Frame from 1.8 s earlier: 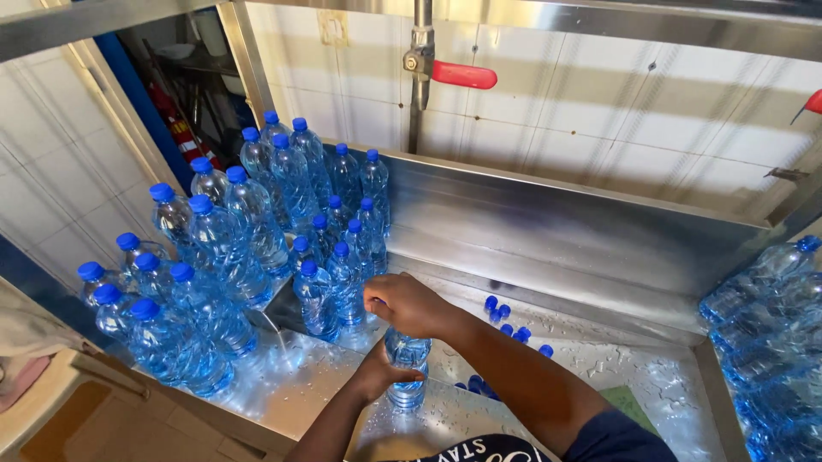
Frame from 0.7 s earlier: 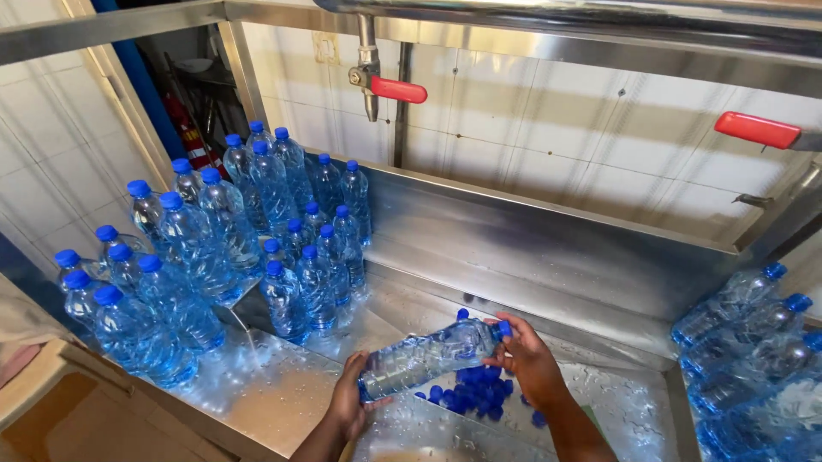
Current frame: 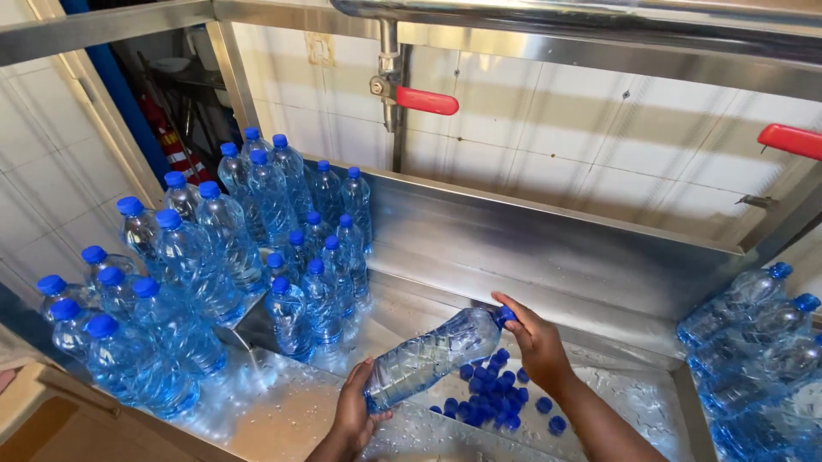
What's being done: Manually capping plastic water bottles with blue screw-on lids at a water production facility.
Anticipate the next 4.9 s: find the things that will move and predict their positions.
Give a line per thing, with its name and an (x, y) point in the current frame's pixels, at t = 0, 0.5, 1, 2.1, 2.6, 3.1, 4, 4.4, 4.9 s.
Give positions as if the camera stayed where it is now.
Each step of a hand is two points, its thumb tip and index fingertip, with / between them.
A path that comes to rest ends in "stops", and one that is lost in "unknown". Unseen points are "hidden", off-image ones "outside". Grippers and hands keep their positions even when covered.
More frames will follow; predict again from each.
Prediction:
small clear water bottle: (434, 355) (411, 356) (397, 236) (385, 219) stops
clear plastic water bottle: hidden hidden hidden outside outside outside (481, 386) (444, 355) (431, 379)
blue screw cap: hidden hidden hidden hidden hidden hidden (570, 397) (547, 372) (518, 338)
left hand: (369, 359)/(377, 362) (378, 391)/(366, 337) (381, 379)/(381, 363) (401, 408)/(409, 375) (494, 448)/(500, 423) (501, 447)/(506, 419) (426, 359)/(429, 342) (376, 346)/(380, 339) (355, 377)/(365, 379)
right hand: (509, 318)/(496, 296) (488, 333)/(478, 348) (406, 209)/(416, 216) (499, 370)/(498, 351) outside outside (571, 386)/(550, 376) (538, 314)/(511, 315) (522, 322)/(516, 348)

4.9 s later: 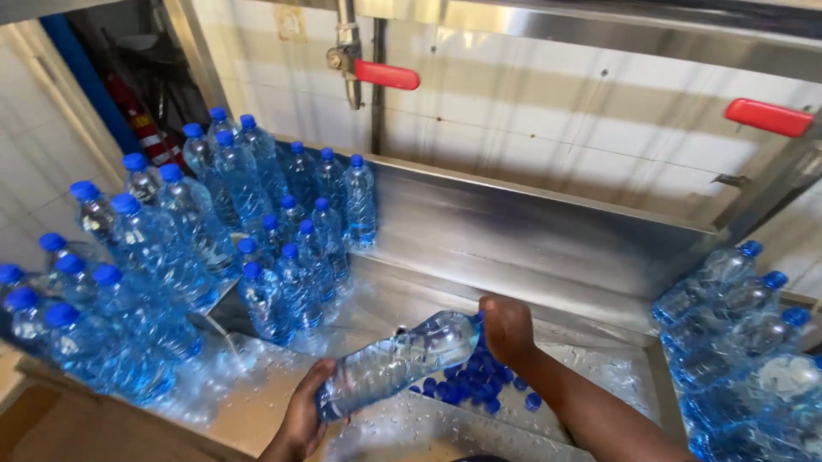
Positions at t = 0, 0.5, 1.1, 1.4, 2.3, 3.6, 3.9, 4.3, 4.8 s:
clear plastic water bottle: (401, 363) (334, 389) (214, 336) (194, 337) hidden hidden (184, 326) stops
clear plastic water bottle: outside outside outside outside outside (522, 404) (464, 362) (391, 374) (336, 375)
blue screw cap: (479, 322) (386, 353) (165, 294) (148, 289) hidden hidden (150, 283) stops
blue screw cap: hidden hidden hidden hidden (593, 382) (627, 416) (546, 389) (475, 365) (398, 339)
left hand: (328, 363)/(339, 365) (302, 447)/(294, 408) (251, 366)/(199, 354) (241, 365)/(189, 359) (410, 363)/(404, 358) (448, 344)/(466, 371) (413, 361)/(406, 346) (336, 342)/(348, 352) (276, 375)/(287, 369)
right hand: (491, 304)/(486, 330) (398, 330)/(418, 367) (265, 353)/(280, 359) (320, 434)/(325, 411) (577, 380)/(590, 374) (598, 408)/(597, 410) (548, 343)/(529, 338) (469, 355)/(446, 341) (411, 329)/(405, 328)

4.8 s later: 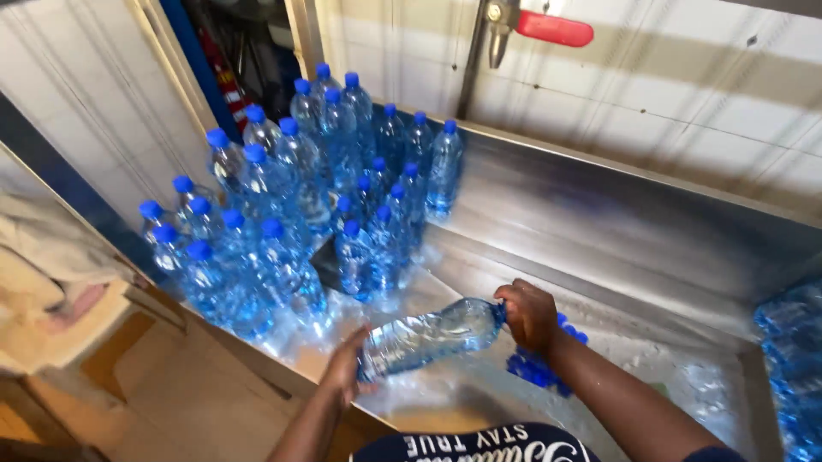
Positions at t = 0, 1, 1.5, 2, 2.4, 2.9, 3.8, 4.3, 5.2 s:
clear plastic water bottle: (430, 338) (282, 327) (266, 302) stops
clear plastic water bottle: outside outside outside outside outside outside (506, 343) (483, 319) (472, 335)
blue screw cap: (500, 312) (263, 297) (242, 260) stops
blue screw cap: hidden hidden hidden hidden (751, 385) (696, 371) (599, 346) (578, 328) (544, 300)
left hand: (367, 329)/(371, 325) (318, 350)/(269, 340) (331, 333)/(289, 335) (443, 318)/(440, 305) (516, 322)/(517, 318) (552, 335)/(553, 331) (436, 309)/(444, 301) (426, 321)/(438, 328) (416, 333)/(422, 332)
right hand: (509, 303)/(496, 302) (298, 305)/(301, 292) (525, 344)/(521, 331) (482, 325)/(482, 320) (763, 374)/(744, 377) outside (604, 317)/(576, 322) (567, 273)/(559, 268) (546, 271)/(540, 297)

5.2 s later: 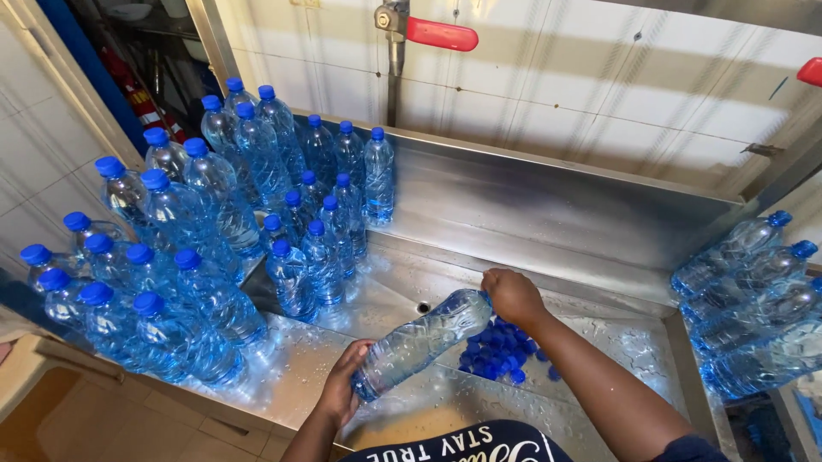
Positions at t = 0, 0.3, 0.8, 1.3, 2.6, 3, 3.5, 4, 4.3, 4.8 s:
clear plastic water bottle: (421, 343) (400, 357) (406, 333) (411, 345) (406, 344) (406, 358) (407, 364) (411, 349) (411, 355) (412, 333)
blue screw cap: (487, 298) (469, 306) (430, 275) hidden (402, 268) hidden hidden hidden hidden hidden
left hand: (367, 349)/(374, 346) (340, 354)/(378, 367) (397, 383)/(383, 339) (427, 356)/(411, 319) (426, 364)/(400, 327) (422, 365)/(387, 338) (418, 368)/(387, 342) (432, 371)/(397, 339) (436, 373)/(409, 341) (337, 344)/(369, 341)
right hand: (485, 269)/(484, 295) (473, 284)/(469, 296) (412, 278)/(417, 277) (410, 324)/(409, 318) (398, 280)/(396, 289) (352, 323)/(348, 326) (348, 318)/(345, 322) (392, 308)/(386, 303) (398, 332)/(399, 322) (468, 276)/(451, 275)

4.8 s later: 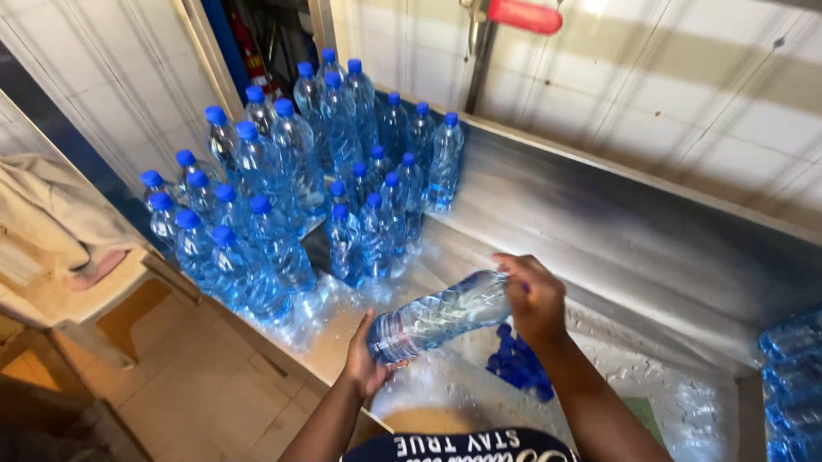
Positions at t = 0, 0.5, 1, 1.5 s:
clear plastic water bottle: (441, 317) (430, 310) (407, 296) (327, 282)
blue screw cap: hidden hidden (484, 276) (327, 239)
left hand: (370, 310)/(401, 316) (366, 304)/(379, 304) (348, 307)/(347, 293) (338, 327)/(321, 309)
right hand: (507, 273)/(491, 269) (514, 266)/(493, 264) (491, 255)/(475, 268) (315, 242)/(332, 243)

